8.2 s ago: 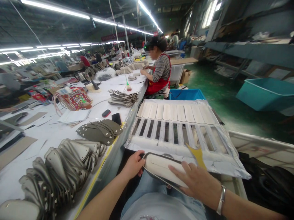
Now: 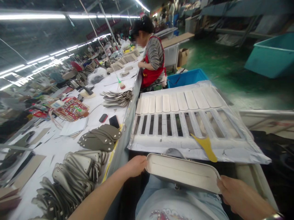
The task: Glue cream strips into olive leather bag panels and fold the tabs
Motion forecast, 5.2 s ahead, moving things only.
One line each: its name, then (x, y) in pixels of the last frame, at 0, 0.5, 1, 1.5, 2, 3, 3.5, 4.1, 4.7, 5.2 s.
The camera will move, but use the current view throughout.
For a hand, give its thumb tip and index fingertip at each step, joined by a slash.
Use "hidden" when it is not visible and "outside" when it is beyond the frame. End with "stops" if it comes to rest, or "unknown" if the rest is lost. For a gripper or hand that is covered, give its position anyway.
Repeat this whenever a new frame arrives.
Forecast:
olive leather bag: (179, 185) (179, 185) (182, 184) (174, 176) (174, 175) (173, 176) (172, 174) (178, 181) (182, 181) (182, 183)
cream strip: (182, 172) (182, 172) (184, 171) (174, 171) (174, 171) (173, 171) (174, 171) (179, 172) (181, 176) (182, 179)
left hand: (148, 161)/(146, 167) (147, 159)/(144, 164) (152, 161)/(144, 165) (196, 195)/(203, 182) (202, 203)/(208, 187) (203, 207)/(206, 185) outside/(208, 187) (150, 161)/(151, 157) (190, 166)/(204, 172) (195, 171)/(202, 172)

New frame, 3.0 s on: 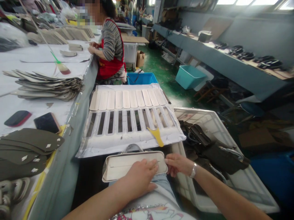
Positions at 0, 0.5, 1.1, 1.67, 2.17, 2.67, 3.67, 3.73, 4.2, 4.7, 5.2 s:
olive leather bag: (133, 170) (133, 168) (138, 173) (142, 172) (142, 173) (141, 173) (139, 169) (138, 169) (133, 160) (130, 160) (133, 156)
cream strip: (133, 165) (134, 165) (139, 164) (141, 168) (142, 170) (142, 171) (139, 170) (139, 169) (136, 170) (131, 169) (140, 167)
left hand: (157, 187)/(159, 167) (162, 199)/(160, 169) (108, 164)/(110, 158) (148, 156)/(158, 157) (151, 159)/(156, 158) (151, 161)/(153, 160) (136, 162)/(146, 157) (133, 161)/(144, 156) (112, 162)/(126, 157) (104, 165)/(113, 161) unknown
right hand: (162, 159)/(166, 164) (159, 162)/(166, 167) (159, 160)/(167, 162) (162, 160)/(160, 158) (161, 156)/(162, 161) (158, 152)/(162, 160) (147, 157)/(143, 159) (145, 157)/(141, 159) (134, 156)/(130, 159) (113, 157)/(114, 163) (135, 154)/(131, 156)

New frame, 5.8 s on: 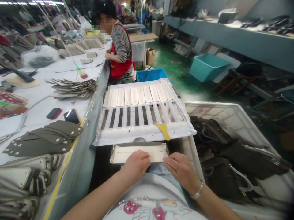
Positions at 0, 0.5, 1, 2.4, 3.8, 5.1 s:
olive leather bag: (140, 147) (141, 146) (140, 145) (138, 145) (132, 152) (147, 154)
cream strip: (140, 153) (140, 153) (139, 151) (138, 151) (132, 148) (143, 150)
left hand: (150, 163)/(151, 164) (151, 161)/(151, 164) (150, 159)/(149, 160) (133, 158)/(131, 159) (107, 156)/(108, 159) (141, 160)/(146, 141)
right hand: (167, 165)/(165, 161) (164, 161)/(165, 164) (161, 157)/(164, 172) (140, 156)/(136, 165) (110, 156)/(107, 165) unknown

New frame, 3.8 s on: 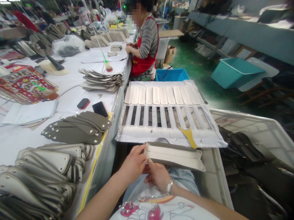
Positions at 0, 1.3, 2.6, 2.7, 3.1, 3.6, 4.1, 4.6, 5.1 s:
olive leather bag: (174, 160) (187, 165) (178, 161) (177, 159) (176, 160) (178, 161) (179, 164) (177, 162) (178, 162)
cream strip: (174, 156) (183, 159) (176, 160) (176, 160) (175, 161) (177, 161) (178, 163) (177, 161) (178, 160)
yellow plastic scraper: (188, 136) (188, 136) (205, 137) (204, 139) (208, 160) (233, 148) (247, 171) (215, 159) (205, 156)
left hand: (145, 159)/(147, 163) (180, 170)/(185, 150) (210, 176)/(200, 153) (209, 177)/(200, 152) (203, 178)/(198, 151) (204, 177)/(198, 147) (206, 176)/(201, 153) (205, 175)/(201, 153) (205, 177)/(199, 146)

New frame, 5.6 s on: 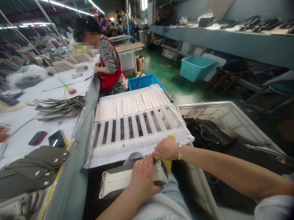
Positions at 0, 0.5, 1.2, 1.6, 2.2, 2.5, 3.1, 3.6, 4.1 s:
olive leather bag: (131, 181) (133, 180) (137, 184) (136, 187) (137, 189) (139, 190) (138, 186) (141, 185) (132, 185)
cream strip: (131, 178) (133, 177) (136, 175) (136, 178) (137, 180) (139, 181) (139, 176) (142, 176) (129, 180)
yellow plastic scraper: (167, 159) (168, 161) (169, 166) (168, 167) (170, 174) (173, 182) (189, 175) (189, 179) (188, 207)
left hand: (160, 185)/(153, 155) (161, 186)/(155, 155) (154, 145)/(164, 155) (158, 155)/(164, 158) (160, 162)/(165, 163) (162, 168)/(166, 163) (161, 162)/(163, 164) (160, 164)/(166, 164) (160, 189)/(158, 159)
right hand: (153, 152)/(160, 153) (154, 152)/(161, 154) (157, 152)/(164, 157) (158, 154)/(163, 160) (160, 158)/(164, 164) (163, 164)/(166, 169) (179, 160)/(184, 177) (185, 167)/(184, 183) (183, 197)/(180, 195)

